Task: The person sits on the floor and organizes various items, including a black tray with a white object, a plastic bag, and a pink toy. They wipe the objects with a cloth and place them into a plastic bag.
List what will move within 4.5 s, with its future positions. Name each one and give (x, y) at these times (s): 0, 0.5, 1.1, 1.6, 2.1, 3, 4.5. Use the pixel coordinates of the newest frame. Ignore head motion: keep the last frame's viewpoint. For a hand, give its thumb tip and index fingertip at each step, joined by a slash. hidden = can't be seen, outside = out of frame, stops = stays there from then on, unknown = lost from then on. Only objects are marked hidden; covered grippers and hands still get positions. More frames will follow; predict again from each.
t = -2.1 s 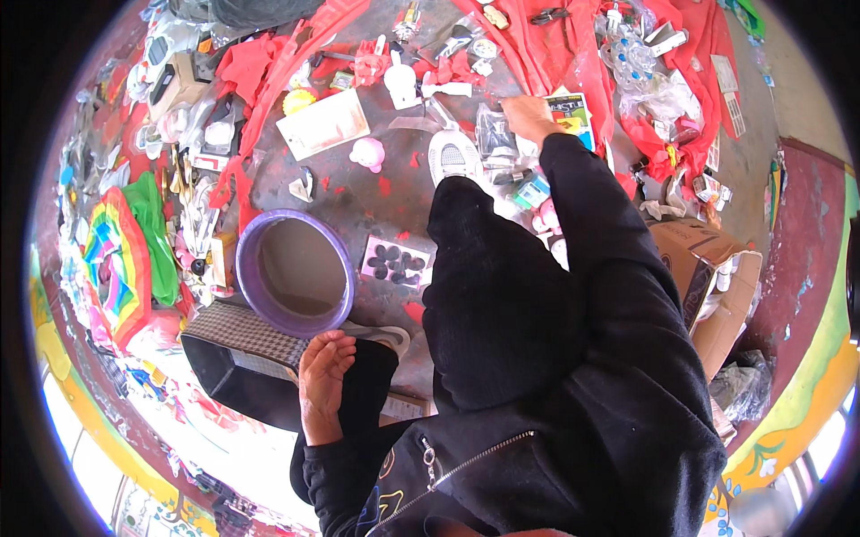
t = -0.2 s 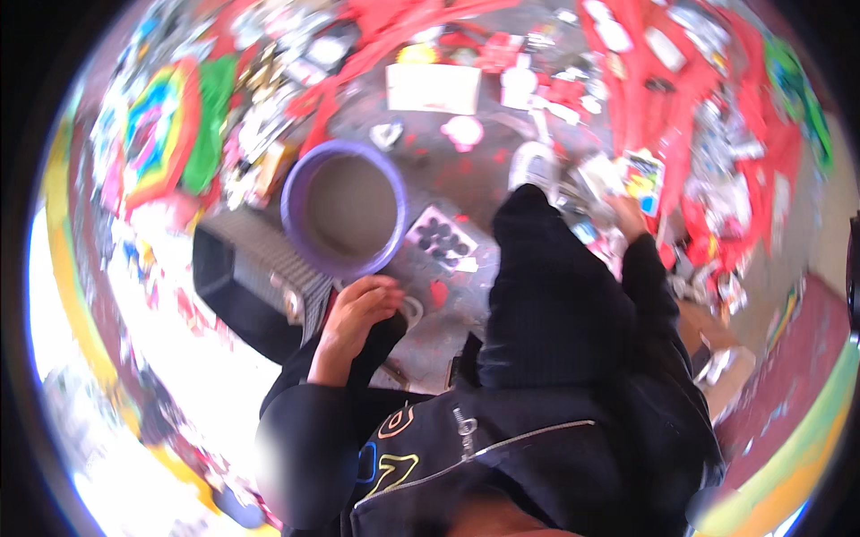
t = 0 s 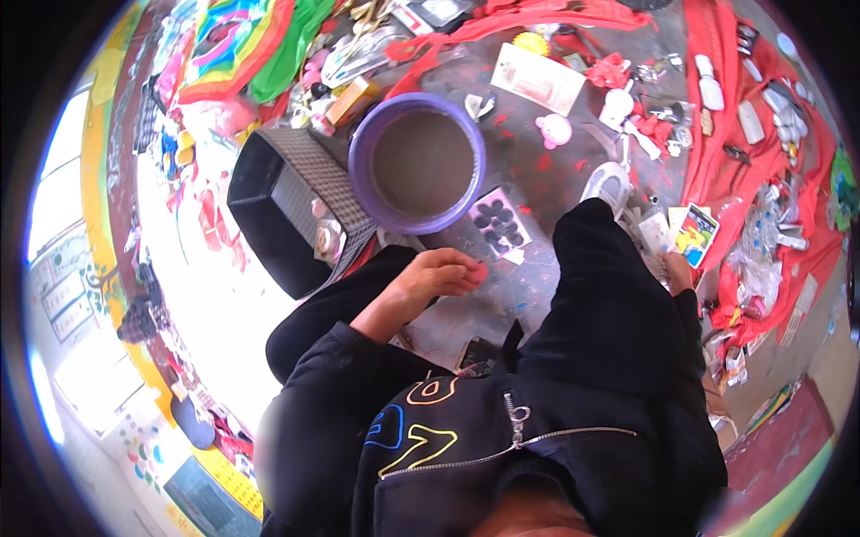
white square case in a clear zip bag: (656, 232) (658, 233) (674, 226) (716, 295) (718, 308) (381, 239) (354, 192)
grayish-white wiping cloth: hidden hidden (670, 263) hidden hidden (476, 281) (468, 242)
left hand: (463, 269)/(473, 269) (470, 281)/(480, 280) (456, 268)/(466, 265) (447, 272)/(457, 267) (432, 301)/(439, 267) (343, 287)/(365, 239) (277, 227)/(316, 187)
right hand: (659, 250)/(659, 257) (660, 259)/(662, 260) (680, 246)/(679, 251) (724, 314)/(725, 316) (721, 332)/(723, 331) (433, 214)/(449, 206) (445, 204)/(447, 199)

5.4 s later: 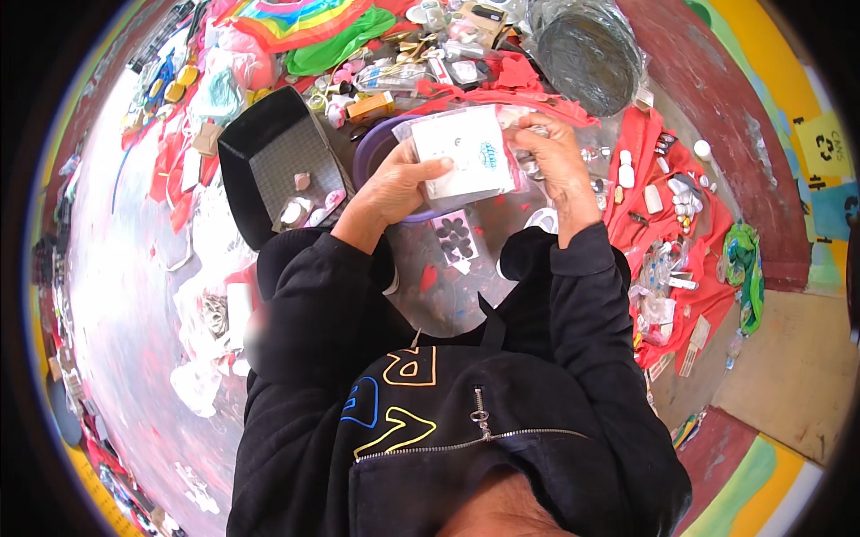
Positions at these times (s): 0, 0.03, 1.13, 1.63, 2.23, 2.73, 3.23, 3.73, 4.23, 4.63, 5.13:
white square case in a clear zip bag: (461, 154) (461, 155) (444, 135) (441, 138) (433, 134) (398, 112) (431, 127) (450, 147) (434, 132) (423, 122) (444, 130)
grayish-white wiping cloth: (529, 164) (530, 163) (545, 152) (524, 166) (526, 180) (550, 151) (551, 143) (539, 121) (434, 159) (511, 181) (507, 174)
left hand: (438, 143)/(452, 132) (444, 152)/(455, 135) (434, 146)/(436, 118) (429, 152)/(431, 123) (418, 147)/(420, 119) (386, 130)/(385, 104) (416, 140)/(416, 116) (438, 151)/(442, 133) (379, 125)/(416, 116) (368, 116)/(407, 100) (419, 143)/(423, 115)
right hand: (512, 135)/(508, 130) (512, 137)/(509, 132) (552, 108)/(540, 123) (503, 139)/(499, 138) (507, 143)/(503, 150) (556, 109)/(549, 116) (552, 109)/(550, 107) (529, 104)/(534, 105) (436, 178)/(433, 172) (507, 128)/(497, 138) (517, 134)/(517, 130)

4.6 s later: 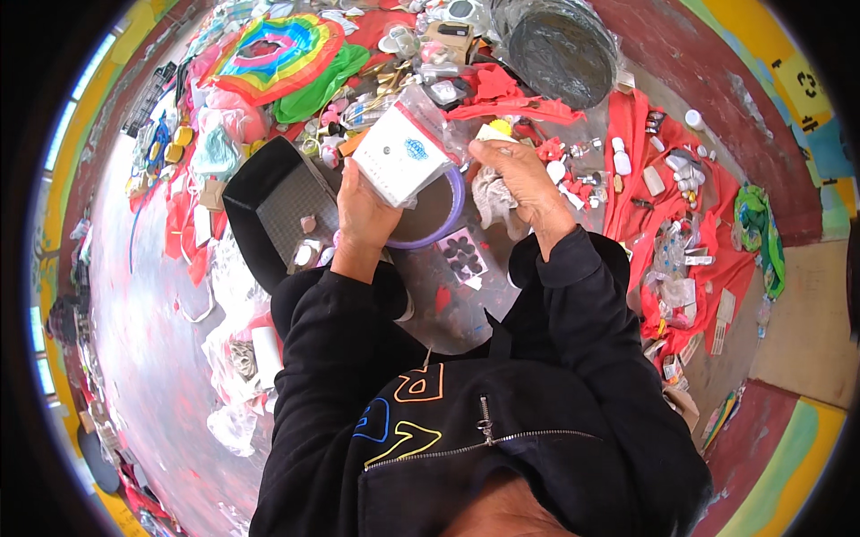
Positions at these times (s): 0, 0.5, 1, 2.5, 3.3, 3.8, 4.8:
white square case in a clear zip bag: (402, 153) (420, 158) (442, 205) (443, 210) (392, 171) (396, 160) (378, 145)
grayish-white wiping cloth: (493, 195) (487, 188) (498, 195) (469, 170) (425, 182) (449, 202) (417, 247)
left hand: (349, 156)/(383, 135) (399, 175)/(400, 147) (442, 209)/(451, 185) (442, 202)/(446, 185) (352, 157)/(385, 145) (351, 154)/(382, 139) (373, 154)/(372, 139)
right hand: (478, 144)/(472, 156) (489, 148)/(489, 144) (482, 157)/(480, 150) (467, 155)/(468, 149) (440, 201)/(429, 189) (440, 169)/(438, 170) (421, 201)/(424, 199)

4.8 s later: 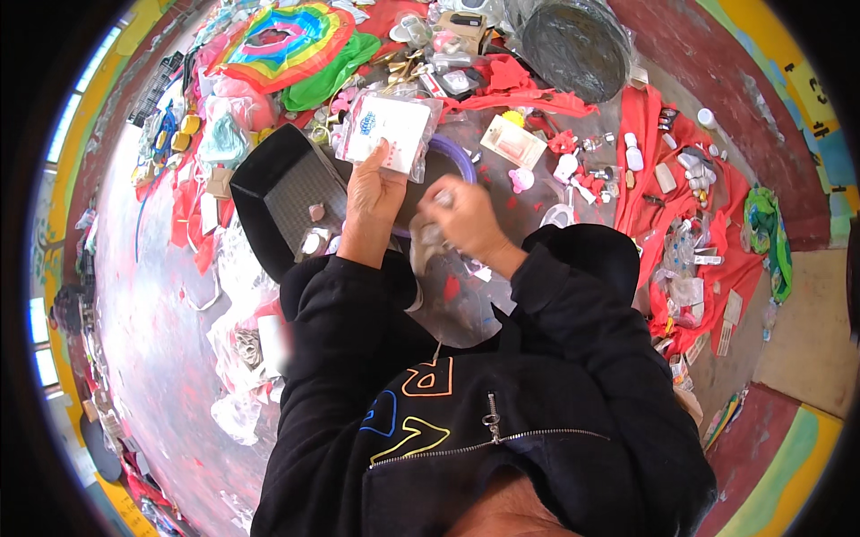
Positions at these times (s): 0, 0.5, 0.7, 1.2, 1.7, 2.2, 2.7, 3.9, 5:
white square case in a clear zip bag: (388, 133) (423, 143) (430, 150) (433, 154) (456, 151) (465, 176) (466, 179) (477, 196) (473, 219)
grayish-white wiping cloth: (427, 236) (468, 147) (521, 146) (506, 176) (438, 209) (491, 138) (487, 136) (539, 160) (485, 165)
left hand: (384, 141)/(382, 126) (426, 161)/(420, 134) (427, 163)/(424, 134) (430, 171)/(434, 143) (408, 140)/(457, 136) (423, 143)/(467, 141) (423, 144)/(471, 143) (459, 193)/(474, 171) (464, 207)/(477, 193)
right hand: (433, 190)/(436, 187) (473, 139)/(473, 125) (522, 106)/(522, 115) (481, 152)/(483, 150) (435, 198)/(435, 193) (484, 138)/(480, 121) (485, 127)/(482, 112) (511, 125)/(516, 128) (479, 165)/(482, 159)

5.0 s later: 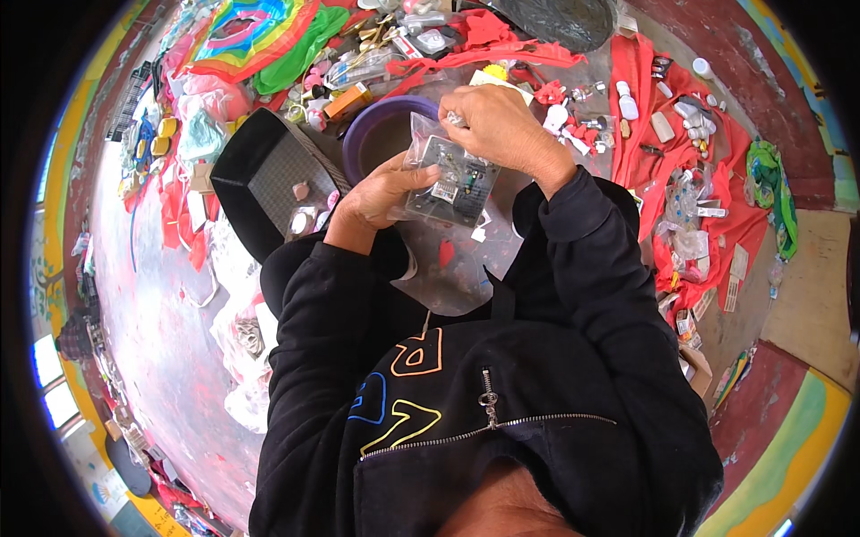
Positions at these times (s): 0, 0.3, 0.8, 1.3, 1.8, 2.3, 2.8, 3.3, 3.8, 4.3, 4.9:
white square case in a clear zip bag: (450, 180) (457, 180) (468, 194) (388, 113) (375, 114) (395, 113) (415, 111) (411, 116) (427, 140) (384, 121) (386, 105)
grayish-white wiping cloth: (457, 121) (481, 119) (471, 110) (432, 125) (425, 124) (472, 161) (468, 147) (473, 84) (505, 143) (502, 122) (498, 99)
left hand: (437, 169)/(452, 151) (436, 168)/(454, 150) (446, 176)/(460, 140) (362, 114)/(397, 105) (345, 108)/(380, 87) (349, 111)/(381, 91) (379, 131)/(386, 112) (400, 122)/(403, 112) (416, 136)/(428, 121) (357, 115)/(410, 124) (360, 128)/(367, 110)
right hand: (450, 121)/(454, 115) (471, 92)/(477, 89) (460, 78)/(466, 71) (406, 176)/(392, 168) (428, 107)/(430, 97) (431, 118)/(433, 117) (440, 119)/(442, 112) (469, 61)/(469, 58) (462, 96)/(462, 105) (430, 130)/(430, 122) (474, 82)/(482, 85)

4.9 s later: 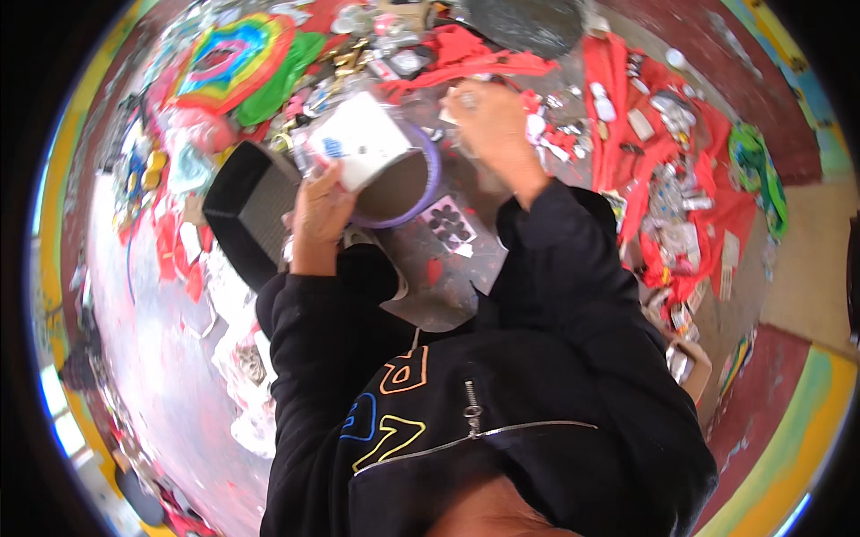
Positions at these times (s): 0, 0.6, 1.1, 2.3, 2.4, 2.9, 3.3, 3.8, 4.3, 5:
white square case in a clear zip bag: (357, 140) (368, 147) (388, 166) (295, 232) (295, 226) (300, 211) (300, 211) hidden hidden hidden
grayish-white wiping cloth: (466, 121) (453, 165) hidden (419, 157) (420, 157) (438, 169) (408, 189) (412, 141) (417, 99) (391, 115)
left hand: (338, 162)/(343, 142) (354, 171)/(365, 138) (392, 173)/(401, 152) (300, 231)/(302, 226) (300, 230)/(302, 226) (296, 230)/(308, 229) (263, 153)/(269, 140) (395, 126)/(415, 117) (364, 118)/(367, 97) (375, 116)/(378, 95)
right hand: (441, 107)/(450, 109) (419, 122)/(419, 121) (415, 126)/(410, 117) (409, 157)/(415, 151) (408, 157)/(414, 150) (418, 159)/(428, 153) (380, 176)/(397, 175) (438, 134)/(451, 133) (470, 74)/(467, 80) (413, 97)/(409, 90)

